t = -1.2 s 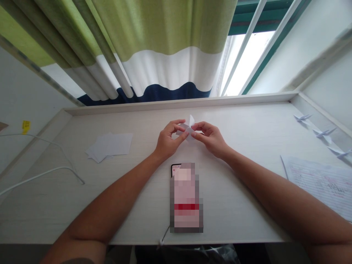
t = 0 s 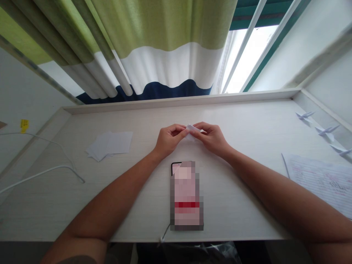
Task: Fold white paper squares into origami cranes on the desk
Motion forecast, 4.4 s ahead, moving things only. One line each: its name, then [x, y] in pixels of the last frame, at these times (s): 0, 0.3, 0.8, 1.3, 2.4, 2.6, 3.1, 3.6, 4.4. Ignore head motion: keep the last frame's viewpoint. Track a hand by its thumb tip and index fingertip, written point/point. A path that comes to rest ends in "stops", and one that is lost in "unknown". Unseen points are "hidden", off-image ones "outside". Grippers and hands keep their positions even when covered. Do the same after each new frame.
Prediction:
left hand: [190, 131]/[188, 133] [191, 133]/[190, 134] [191, 132]/[182, 131] [192, 136]/[189, 130] [184, 124]/[185, 127] [182, 122]/[182, 126] [185, 123]/[186, 128] [185, 125]/[187, 127] [183, 124]/[185, 126]
right hand: [190, 131]/[190, 132] [191, 129]/[190, 133] [189, 132]/[194, 133] [194, 125]/[192, 132] [192, 131]/[193, 132] [193, 132]/[194, 131] [199, 129]/[196, 132] [191, 135]/[192, 136] [191, 131]/[196, 133]

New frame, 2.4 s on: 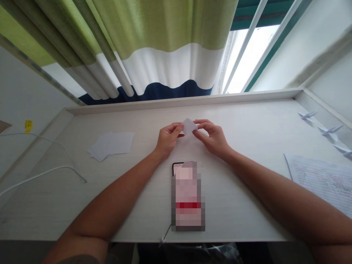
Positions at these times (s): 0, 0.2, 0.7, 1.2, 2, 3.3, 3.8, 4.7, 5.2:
left hand: [185, 124]/[186, 127] [183, 122]/[183, 127] [186, 123]/[187, 128] [186, 125]/[188, 128] [184, 124]/[186, 126] [183, 122]/[184, 124] [184, 123]/[185, 124] [189, 127]/[184, 127] [193, 132]/[185, 125]
right hand: [193, 132]/[193, 133] [194, 132]/[195, 131] [200, 129]/[197, 132] [192, 135]/[193, 136] [192, 131]/[196, 133] [195, 126]/[196, 126] [194, 128]/[196, 129] [195, 129]/[194, 131] [191, 133]/[194, 128]

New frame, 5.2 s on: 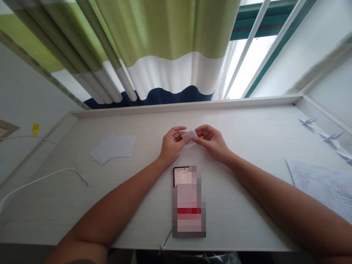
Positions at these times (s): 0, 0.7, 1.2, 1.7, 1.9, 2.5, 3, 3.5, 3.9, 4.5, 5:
left hand: [195, 137]/[187, 129] [193, 138]/[194, 134] [194, 138]/[193, 135] [198, 140]/[193, 143] [195, 135]/[193, 144] [195, 136]/[195, 141] [194, 141]/[194, 130] [192, 139]/[189, 135] [192, 138]/[185, 136] [193, 134]/[188, 134] [191, 133]/[187, 137]
right hand: [192, 137]/[196, 133] [193, 135]/[194, 137] [193, 136]/[196, 138] [196, 132]/[198, 132] [197, 131]/[198, 136] [195, 133]/[198, 136] [198, 129]/[199, 134] [192, 137]/[196, 140] [192, 138]/[196, 139] [193, 137]/[198, 139] [195, 133]/[196, 140]

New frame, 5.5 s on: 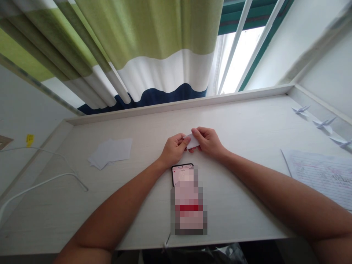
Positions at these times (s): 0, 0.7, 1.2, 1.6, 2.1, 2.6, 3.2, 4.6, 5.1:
white origami paper square: [192, 142] [192, 137] [191, 139] [180, 129] [173, 125] [173, 127] [174, 129] [190, 140] [190, 136]
left hand: [192, 136]/[189, 143] [197, 141]/[193, 147] [193, 135]/[190, 145] [181, 128]/[178, 135] [177, 127]/[173, 129] [177, 128]/[179, 126] [178, 130]/[181, 130] [195, 143]/[189, 145] [193, 140]/[189, 138]
right hand: [190, 129]/[195, 140] [195, 126]/[197, 136] [189, 131]/[192, 138] [188, 138]/[193, 133] [177, 171]/[175, 152] [180, 166]/[178, 162] [181, 163]/[178, 164] [188, 131]/[192, 139] [190, 128]/[193, 135]

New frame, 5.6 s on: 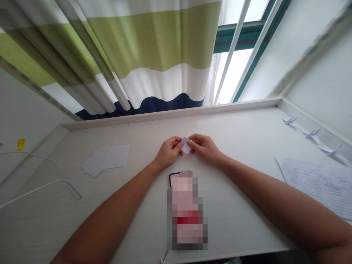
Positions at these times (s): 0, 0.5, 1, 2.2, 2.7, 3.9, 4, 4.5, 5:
right hand: [186, 141]/[186, 144] [187, 140]/[189, 145] [184, 147]/[185, 142] [189, 137]/[189, 136] [186, 141]/[190, 145] [185, 142]/[187, 150] [185, 142]/[187, 150] [182, 145]/[187, 153] [182, 147]/[188, 149]

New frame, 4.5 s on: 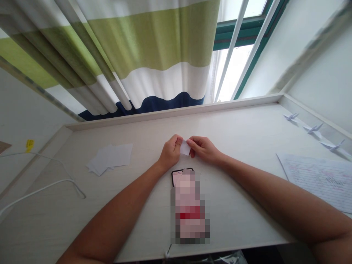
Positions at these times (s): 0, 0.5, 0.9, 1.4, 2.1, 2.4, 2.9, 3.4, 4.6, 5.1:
left hand: [185, 137]/[182, 145] [185, 136]/[182, 146] [185, 136]/[183, 144] [189, 140]/[186, 142] [184, 144]/[185, 141] [185, 147]/[185, 144] [186, 147]/[188, 144] [185, 149]/[187, 149] [185, 149]/[186, 146] [183, 146]/[183, 146]
right hand: [184, 142]/[189, 151] [184, 145]/[189, 147] [186, 141]/[187, 140] [188, 139]/[190, 137] [191, 142]/[188, 140] [191, 144]/[186, 143] [191, 144]/[186, 143] [193, 143]/[188, 147] [192, 145]/[188, 146] [190, 144]/[187, 146]

